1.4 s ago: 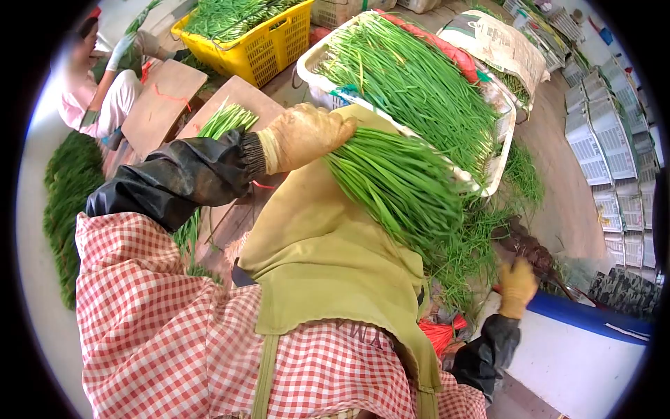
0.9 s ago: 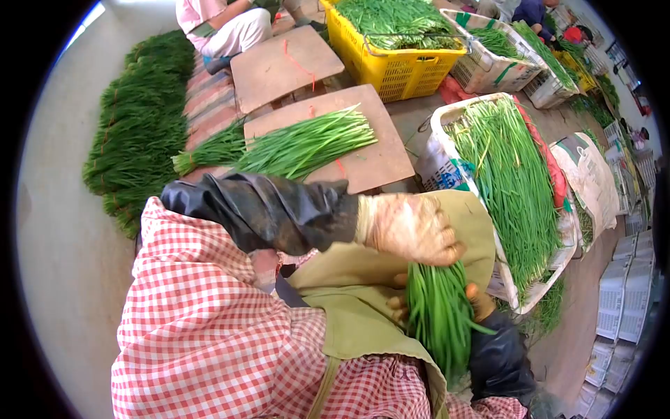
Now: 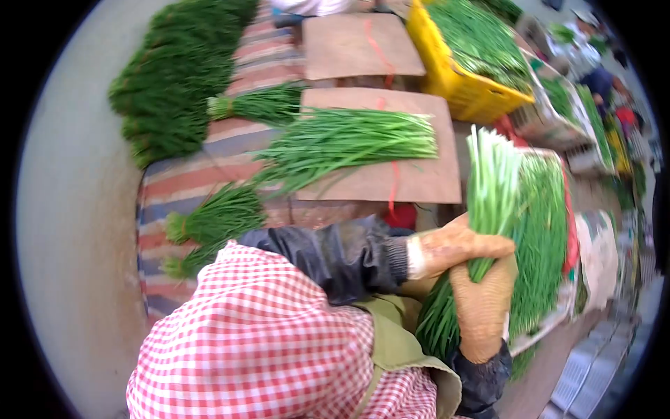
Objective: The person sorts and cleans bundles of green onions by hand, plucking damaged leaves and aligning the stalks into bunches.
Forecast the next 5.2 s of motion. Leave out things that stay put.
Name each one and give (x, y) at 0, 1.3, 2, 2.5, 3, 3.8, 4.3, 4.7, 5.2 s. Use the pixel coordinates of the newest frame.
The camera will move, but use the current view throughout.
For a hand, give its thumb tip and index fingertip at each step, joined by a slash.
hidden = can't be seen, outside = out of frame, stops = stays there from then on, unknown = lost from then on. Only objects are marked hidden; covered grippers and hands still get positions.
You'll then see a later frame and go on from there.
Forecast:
bunch of trimmed green onions: (479, 241) (380, 134) (376, 138) (372, 134) (372, 132) (358, 137) (356, 128) (376, 146) (390, 130)
left hand: (488, 264)/(510, 239) (391, 134)/(393, 109) (391, 149)/(396, 106) (386, 158)/(400, 113) (387, 150)/(400, 112) (379, 143)/(398, 103) (380, 143)/(388, 94) (413, 162)/(427, 122) (502, 205)/(525, 187)
right hand: (453, 255)/(485, 234) (413, 141)/(412, 154) (432, 149)/(424, 159) (408, 138)/(400, 153) (395, 180)/(396, 178) (402, 375)/(403, 374) (454, 367)/(456, 365) (439, 370)/(440, 369) (480, 372)/(475, 371)

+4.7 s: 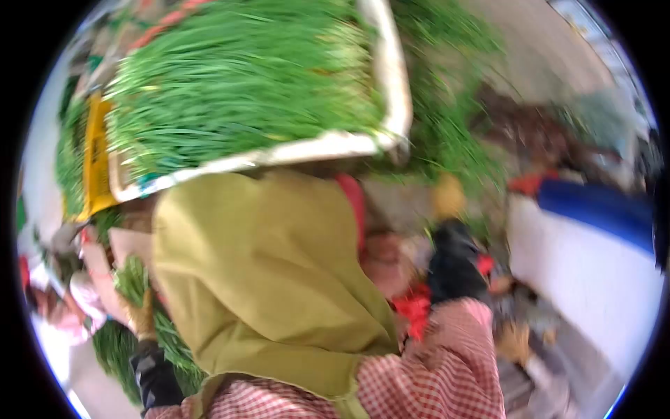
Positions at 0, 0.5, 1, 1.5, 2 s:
bunch of trimmed green onions: (150, 314) (136, 306) stops
handful of untrimmed green onions: hidden hidden hidden (134, 81) (123, 69)
left hand: (146, 291)/(116, 286) (122, 236)/(95, 220) (148, 146)/(131, 127) (143, 147)/(135, 131) (107, 135)/(96, 124)
right hand: (438, 191)/(440, 186) (461, 124)/(459, 128) (141, 67)/(150, 34) (122, 91)/(126, 74) (106, 66)/(110, 57)

